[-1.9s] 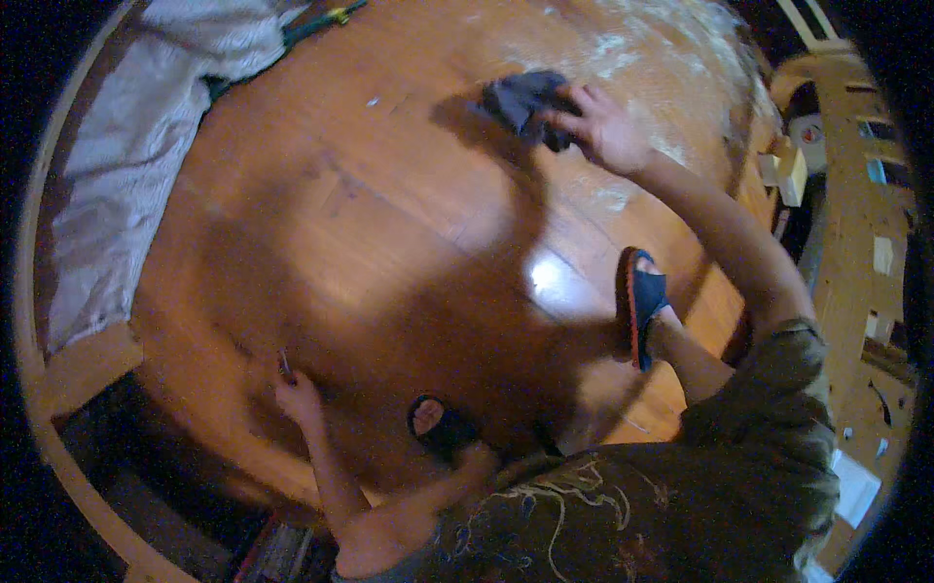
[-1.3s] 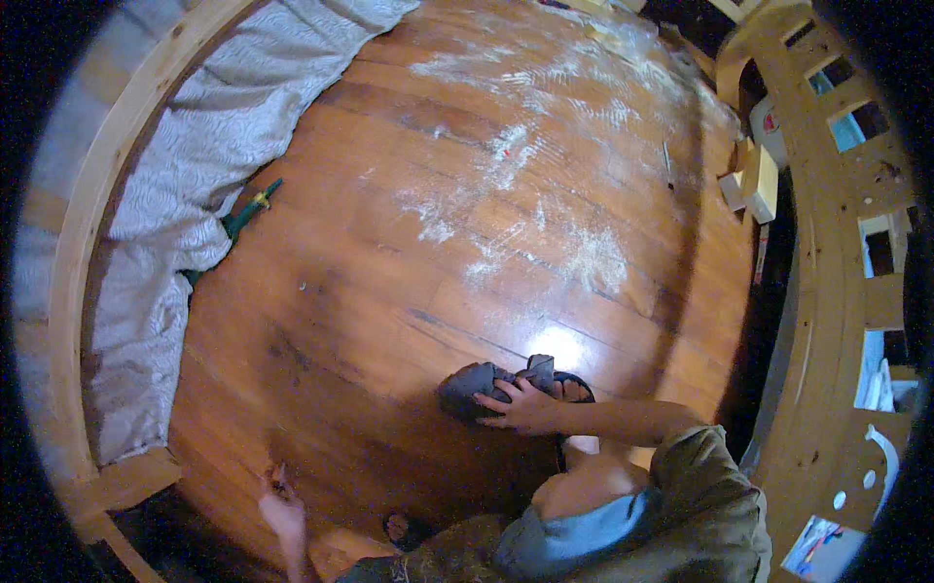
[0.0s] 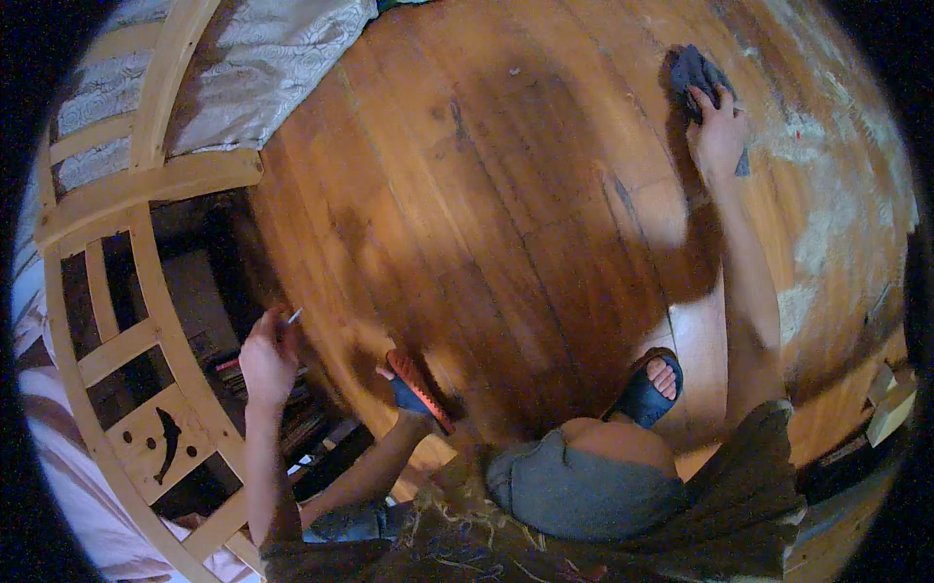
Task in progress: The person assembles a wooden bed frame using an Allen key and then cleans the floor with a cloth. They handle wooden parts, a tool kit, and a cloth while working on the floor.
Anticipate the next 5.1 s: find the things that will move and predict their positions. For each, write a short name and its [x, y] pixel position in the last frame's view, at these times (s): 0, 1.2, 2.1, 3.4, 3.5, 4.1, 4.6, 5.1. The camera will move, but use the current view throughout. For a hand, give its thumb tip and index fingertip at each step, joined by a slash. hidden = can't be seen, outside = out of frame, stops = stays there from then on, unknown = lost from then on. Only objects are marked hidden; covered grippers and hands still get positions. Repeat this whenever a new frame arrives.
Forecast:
dark gray cloth: [700, 85] [684, 285] [722, 391] [899, 305] [896, 332] [882, 268] [580, 184] [762, 66]
cigarette: [295, 316] [548, 229] [613, 196] [648, 170] [644, 168] [622, 183] [444, 160] [400, 68]
white pen: [883, 294] [883, 294] [883, 294] [883, 294] [883, 294] [899, 261] hidden hidden
left hand: [287, 330]/[280, 310] [548, 241]/[539, 223] [606, 206]/[596, 181] [649, 181]/[641, 170] [641, 176]/[634, 166] [613, 188]/[606, 181] [435, 169]/[428, 161] [384, 83]/[383, 83]
right hand: [661, 105]/[662, 90] [680, 333]/[673, 317] [720, 414]/[713, 402] [881, 314]/[898, 320] [878, 336]/[894, 343] [869, 269]/[880, 277] [594, 222]/[575, 198] [760, 99]/[761, 78]

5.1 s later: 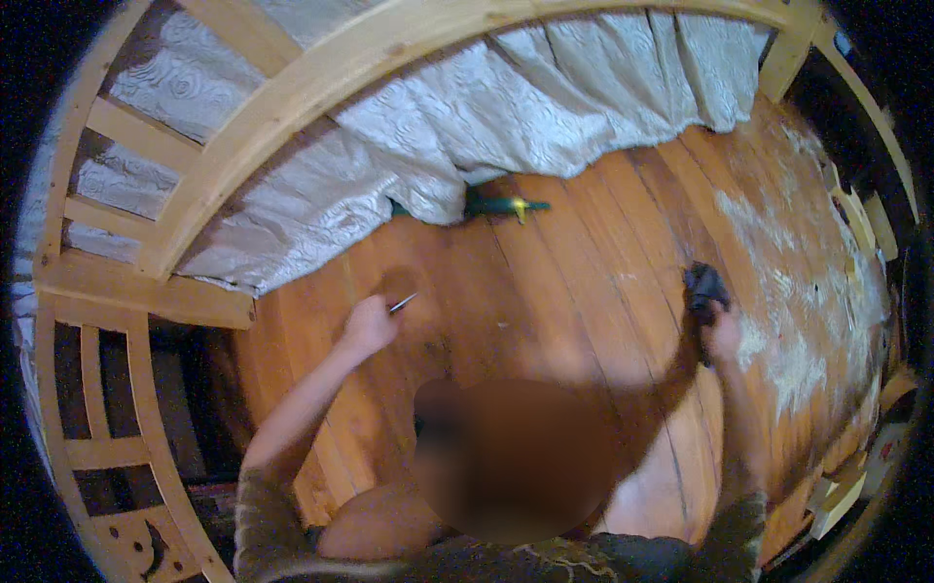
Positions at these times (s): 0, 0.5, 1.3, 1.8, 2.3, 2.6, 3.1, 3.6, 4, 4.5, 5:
dark gray cloth: [705, 291] [511, 347] [485, 233] [451, 216] [480, 270] [476, 314] [732, 252] [579, 218] [570, 187] [696, 168] [705, 239]
cigarette: [401, 303] [408, 233] [424, 120] [426, 142] [469, 178] [489, 197] hidden hidden hidden [533, 201] [564, 194]
green and yellow toy gun: [496, 206] [509, 200] [424, 85] [430, 105] [471, 127] [506, 167] [513, 181] [545, 161] [564, 170] stops
left hand: [387, 317]/[385, 313] [486, 206]/[488, 202] [406, 134]/[408, 113] [413, 152]/[415, 127] [452, 169]/[454, 140] [474, 201]/[479, 174] [498, 206]/[493, 193] [510, 187]/[522, 165] [521, 277]/[529, 254] [533, 206]/[530, 194] [610, 186]/[607, 181]
right hand: [697, 324]/[702, 303] [513, 392]/[514, 364] [488, 261]/[491, 251] [469, 228]/[474, 220] [500, 306]/[501, 289] [491, 335]/[493, 320] [741, 302]/[740, 262] [568, 260]/[581, 236] [581, 203]/[579, 190] [704, 197]/[712, 183] [707, 264]/[714, 249]

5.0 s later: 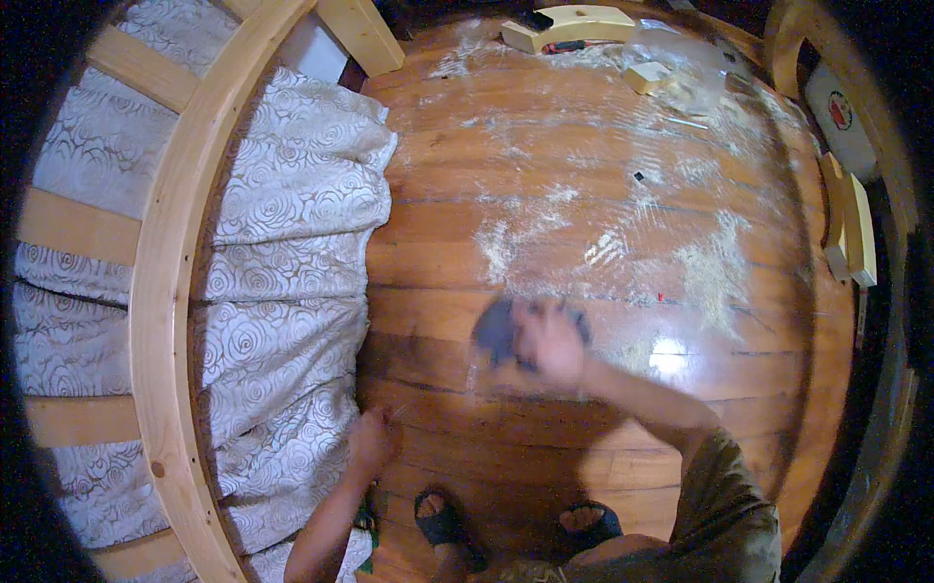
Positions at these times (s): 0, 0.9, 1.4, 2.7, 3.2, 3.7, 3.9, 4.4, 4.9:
dark gray cloth: [505, 329] [539, 194] [591, 450] [769, 261] [698, 504] [719, 249] [735, 185] [829, 334] [792, 218]
cigarette: [384, 464] [399, 387] [415, 387] [456, 341] [471, 304] [438, 259] [464, 222] [462, 138] [642, 108]
left hand: [395, 423]/[389, 414] [404, 397]/[393, 380] [413, 396]/[392, 379] [452, 349]/[452, 336] [465, 317]/[469, 298] [447, 268]/[448, 256] [466, 228]/[465, 221] [472, 148]/[470, 153] [647, 118]/[645, 117]
right hand: [533, 348]/[523, 323] [549, 211]/[552, 193] [586, 472]/[574, 462] [763, 306]/[773, 280] [695, 499]/[719, 508] [695, 258]/[731, 250] [731, 215]/[759, 196] [815, 332]/[830, 336] [791, 243]/[810, 223]

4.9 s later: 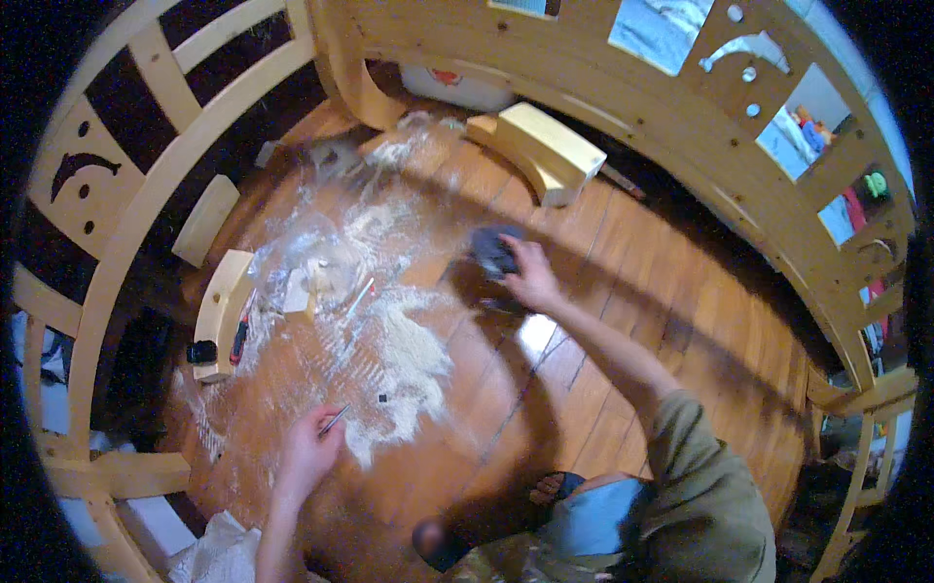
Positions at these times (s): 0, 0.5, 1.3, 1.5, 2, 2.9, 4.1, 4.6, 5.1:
dark gray cloth: [496, 255] [705, 351] [565, 313] stops
cigarette: [333, 420] [383, 355] [516, 327] [514, 333] [515, 333] [516, 328] stops
straight wooden block: [555, 143] [555, 143] [549, 142] [574, 155] [635, 212] [634, 188] [617, 166] [582, 144] [573, 133]
left hand: [344, 426]/[341, 418] [377, 370]/[387, 359] [503, 340]/[488, 314] [494, 340]/[488, 316] [495, 341]/[489, 317] stops
right hand: [516, 277]/[512, 240] [696, 332]/[713, 318] [570, 172]/[582, 153] [592, 191]/[608, 165] [654, 246]/[667, 224] [636, 188]/[665, 195] [622, 156]/[632, 167] [571, 139]/[598, 140] [540, 186]/[552, 149]

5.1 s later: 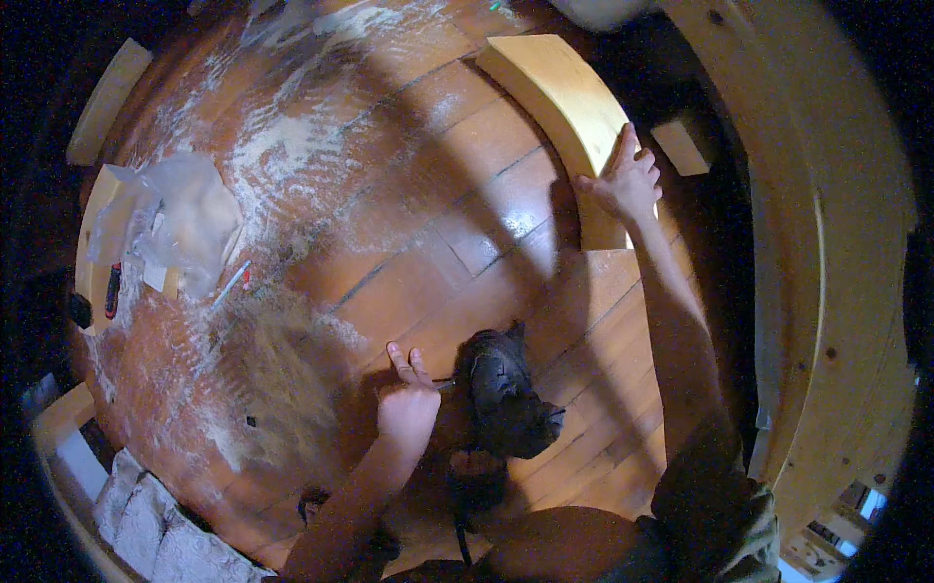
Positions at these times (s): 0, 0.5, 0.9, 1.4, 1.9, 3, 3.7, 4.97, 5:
cigarette: [444, 382] [450, 379] [441, 381] [443, 384] [447, 382] hidden [98, 292] [356, 512] [326, 505]
curved wooden block: [581, 120] [691, 255] [701, 268] [717, 246] stops
hand saw with red and black handle: [597, 94] [597, 94] [597, 94] [597, 94] [599, 102] [651, 140] stops
left hand: [409, 386]/[411, 356] [418, 381]/[417, 350] [415, 378]/[418, 348] [410, 385]/[412, 353] [411, 386]/[411, 356] [365, 367]/[360, 345] [101, 304]/[99, 308] [343, 496]/[348, 484] [311, 492]/[298, 475]
right hand: [583, 175]/[636, 132] [664, 311]/[712, 297] [705, 282]/[737, 295] [710, 266]/[735, 275] [637, 149]/[662, 130] [382, 206]/[372, 181] [334, 336]/[320, 301] unknown

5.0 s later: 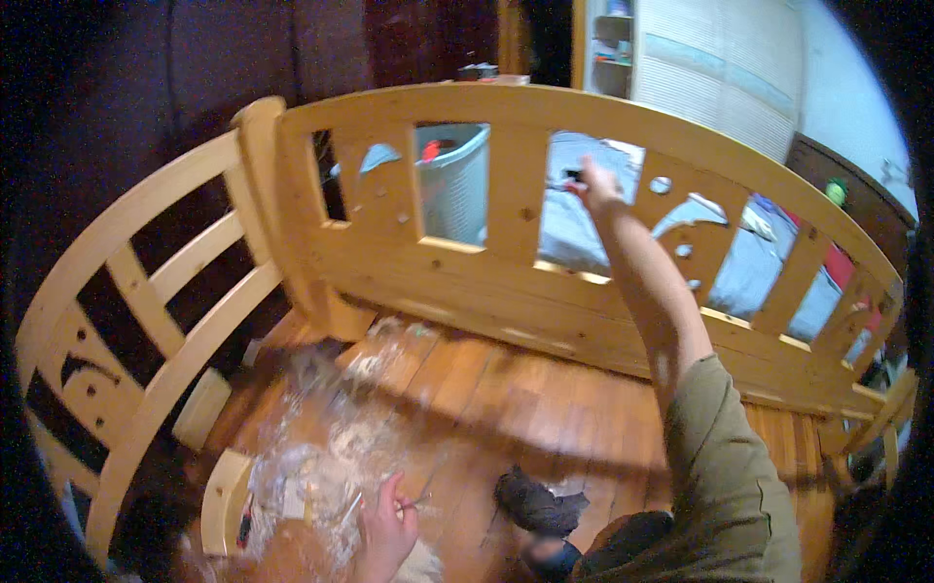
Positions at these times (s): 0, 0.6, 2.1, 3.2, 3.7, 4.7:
cigarette: [413, 503] hidden hidden [457, 513] [453, 515] [391, 549]
curved wooden block with a knot: [223, 501] [223, 501] [283, 496] [627, 405] [608, 381] [578, 385]
left hand: [407, 504]/[398, 474] [231, 543]/[212, 541] outside/[295, 582] [486, 518]/[486, 511] [482, 518]/[483, 513] [418, 552]/[415, 549]
right hand: [577, 155]/[573, 164] [513, 425]/[503, 421] [367, 560]/[376, 509] [627, 394]/[661, 399] [618, 397]/[639, 375] [457, 426]/[448, 413]

